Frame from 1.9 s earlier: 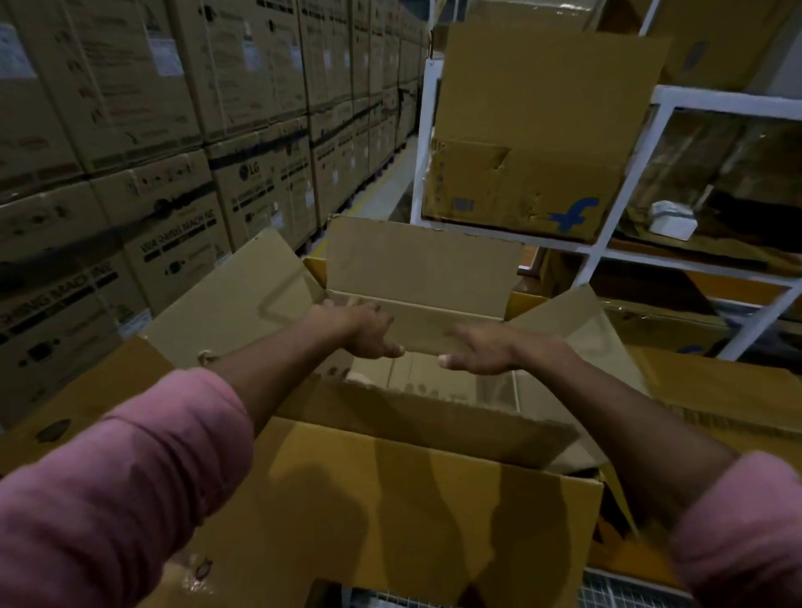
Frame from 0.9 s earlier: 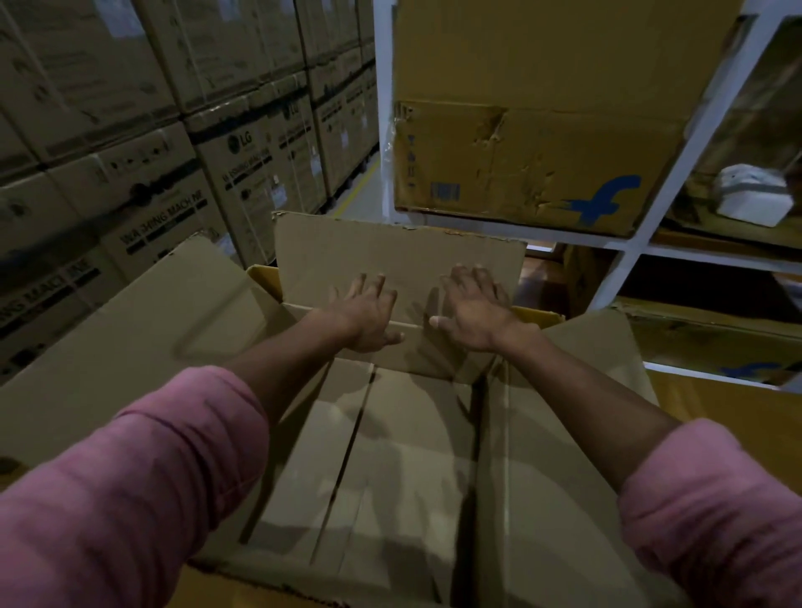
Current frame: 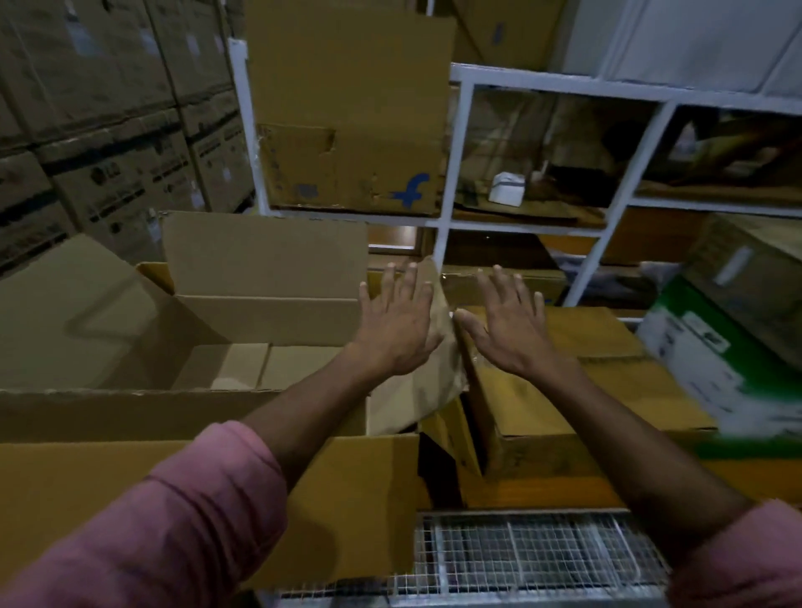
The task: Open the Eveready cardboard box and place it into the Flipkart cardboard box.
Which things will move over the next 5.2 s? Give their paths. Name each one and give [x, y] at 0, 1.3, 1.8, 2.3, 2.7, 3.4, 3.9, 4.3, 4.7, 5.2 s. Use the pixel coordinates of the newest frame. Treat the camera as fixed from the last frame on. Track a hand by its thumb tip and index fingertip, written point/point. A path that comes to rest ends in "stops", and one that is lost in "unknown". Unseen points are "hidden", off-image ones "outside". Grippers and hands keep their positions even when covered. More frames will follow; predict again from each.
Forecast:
yellow-brown Eveready cardboard box: [576, 382] [521, 413] [524, 388] [537, 336] [543, 333] [532, 338] [556, 345] [546, 394] [521, 392] [501, 394]
left hand: [444, 327]/[429, 277] [526, 342]/[492, 320] [540, 323]/[502, 292] [538, 344]/[521, 289] [569, 312]/[542, 269] [578, 253]/[542, 236] [624, 310]/[579, 271] [600, 416]/[568, 365] [575, 429]/[538, 407] [557, 406]/[530, 382]
right hand: [461, 308]/[480, 272] [590, 338]/[595, 321] [608, 323]/[614, 299] [634, 364]/[668, 322] [657, 323]/[672, 294] [612, 256]/[608, 247] [653, 304]/[654, 275] [642, 403]/[647, 361] [624, 424]/[603, 409] [582, 412]/[567, 394]

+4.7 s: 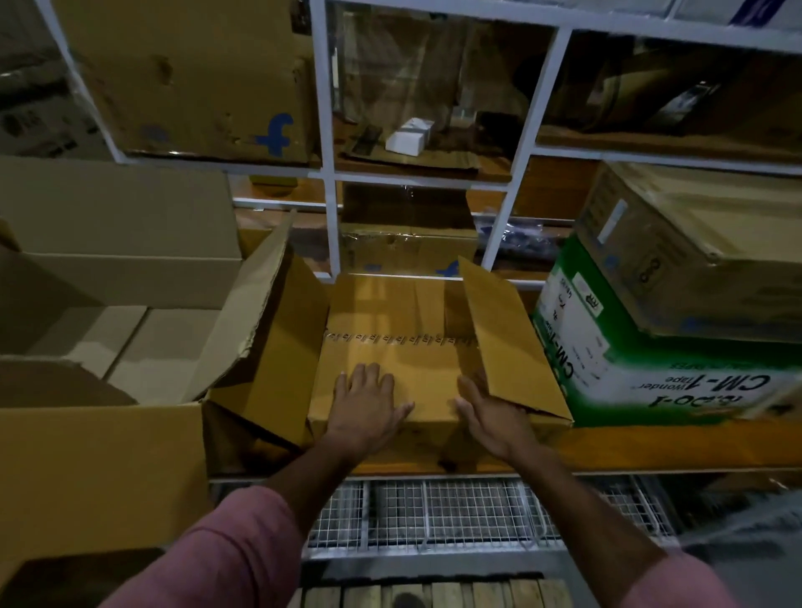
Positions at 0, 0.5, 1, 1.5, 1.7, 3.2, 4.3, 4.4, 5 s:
yellow-brown Eveready cardboard box: [426, 357] [411, 348] [395, 347] [400, 347] [400, 346] [415, 372] [406, 372] [406, 369] [404, 336]
left hand: [411, 398]/[389, 374] [410, 373]/[395, 348] [389, 371]/[376, 344] [391, 371]/[377, 343] [397, 349]/[379, 320] [440, 412]/[436, 396] [362, 376]/[341, 345] [365, 373]/[346, 343] [392, 308]/[372, 278]
right hand: [456, 393]/[462, 376] [426, 380]/[431, 360] [481, 349]/[499, 324] [486, 361]/[503, 341] [461, 346]/[473, 329] [438, 419]/[440, 421] [395, 375]/[402, 364] [392, 373]/[399, 368] [405, 289]/[416, 255]

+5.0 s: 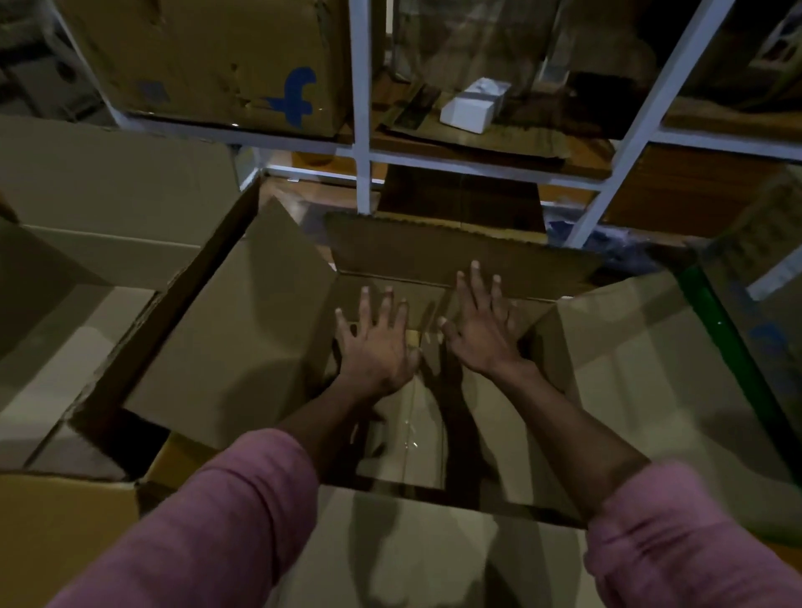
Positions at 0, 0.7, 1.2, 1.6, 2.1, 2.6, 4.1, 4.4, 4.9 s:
yellow-brown Eveready cardboard box: [432, 382] [442, 380] [424, 430] [427, 441] [438, 435] [405, 450] outside outside outside
left hand: [422, 344]/[400, 299] [428, 337]/[403, 285] [379, 490]/[347, 429] [360, 531]/[320, 461] [351, 527]/[317, 493] [307, 544]/[255, 489] outside outside outside
right hand: [441, 319]/[462, 274] [450, 319]/[469, 286] [495, 484]/[517, 441] [522, 576]/[573, 511] [521, 545]/[561, 511] [541, 574]/[606, 526] outside outside outside

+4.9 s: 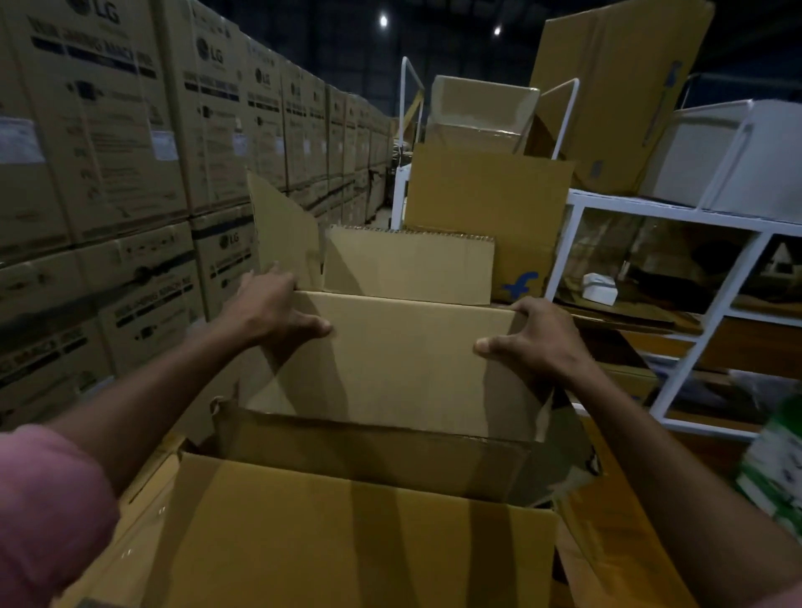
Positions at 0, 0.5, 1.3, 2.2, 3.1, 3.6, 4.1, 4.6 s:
yellow-brown Eveready cardboard box: [403, 332] [392, 357] [381, 408] [368, 411] [360, 398] [365, 399] [386, 396] [396, 391]
left hand: [335, 327]/[298, 304] [332, 343]/[301, 325] [309, 388]/[279, 393] [355, 425]/[366, 421] [357, 369]/[357, 389] [368, 396]/[369, 397] [363, 346]/[366, 340] [370, 321]/[380, 292]
right hand: [474, 344]/[507, 318] [462, 362]/[489, 373] [455, 417]/[472, 434] [390, 430]/[393, 431] [397, 378]/[392, 392] [390, 394]/[397, 400] [432, 356]/[435, 353] [438, 321]/[440, 303]

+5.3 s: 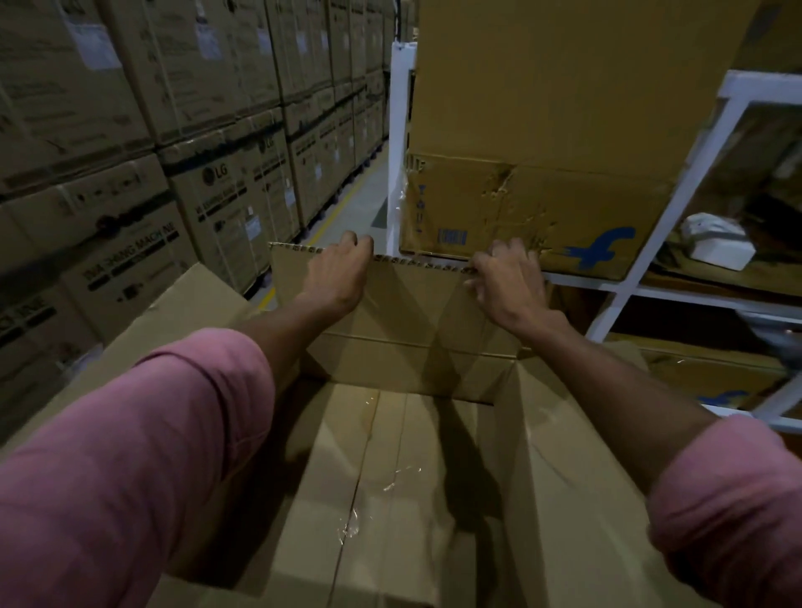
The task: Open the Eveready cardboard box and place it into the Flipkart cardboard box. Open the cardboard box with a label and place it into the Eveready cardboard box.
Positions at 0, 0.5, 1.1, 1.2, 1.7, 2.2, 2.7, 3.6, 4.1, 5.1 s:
yellow-brown Eveready cardboard box: [395, 426] [393, 433] [394, 442] [392, 443] [389, 451] [392, 434] [384, 370] stops
left hand: [355, 267]/[360, 255] [352, 340]/[354, 320] [376, 340]/[367, 288] [379, 336]/[371, 288] [372, 337]/[365, 312] [431, 370]/[428, 315] [700, 549]/[674, 424] outside outside outside
right hand: [471, 277]/[478, 268] [473, 336]/[473, 317] [450, 347]/[460, 304] [450, 341]/[459, 302] [457, 341]/[460, 324] [461, 356]/[470, 316] [709, 521]/[758, 426] outside outside outside

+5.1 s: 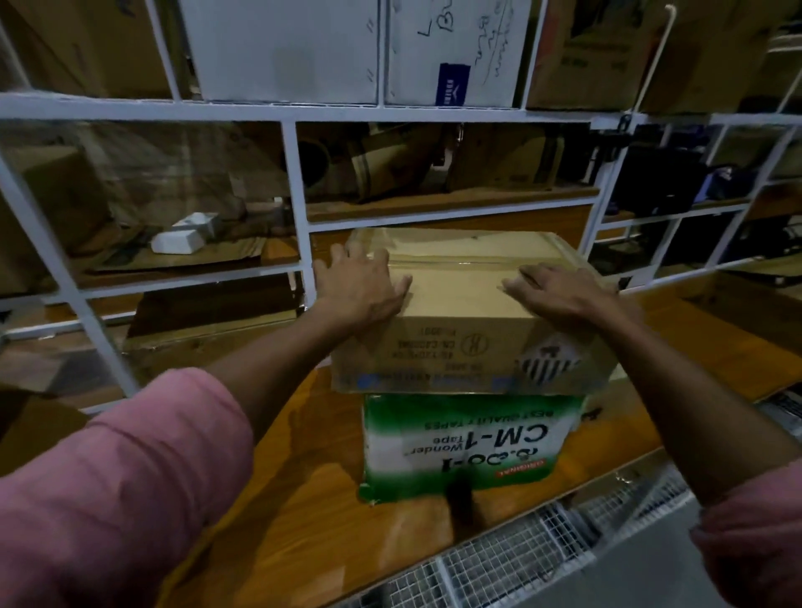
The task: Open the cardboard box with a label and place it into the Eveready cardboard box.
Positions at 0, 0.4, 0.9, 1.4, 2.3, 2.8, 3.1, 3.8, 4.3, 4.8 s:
cardboard box with a diamond hazard label: [470, 313] [465, 315] [439, 216] [455, 233] [487, 261] [475, 325] [461, 347] [465, 335] [452, 329] [337, 348]
left hand: [409, 278]/[380, 261] [404, 265]/[367, 239] [359, 241]/[299, 187] [352, 269]/[277, 180] [329, 305]/[282, 277] [348, 418]/[332, 373] [353, 440]/[332, 393] [373, 354]/[329, 326] [353, 342]/[315, 324] [215, 407]/[163, 371]
right hand: [503, 277]/[526, 266] [515, 262]/[531, 252] [500, 243]/[545, 193] [506, 298]/[548, 243] [570, 294]/[535, 306] [503, 381]/[482, 384] [477, 407]/[466, 428] [505, 332]/[530, 333] [514, 304]/[531, 281] [430, 353]/[446, 318]

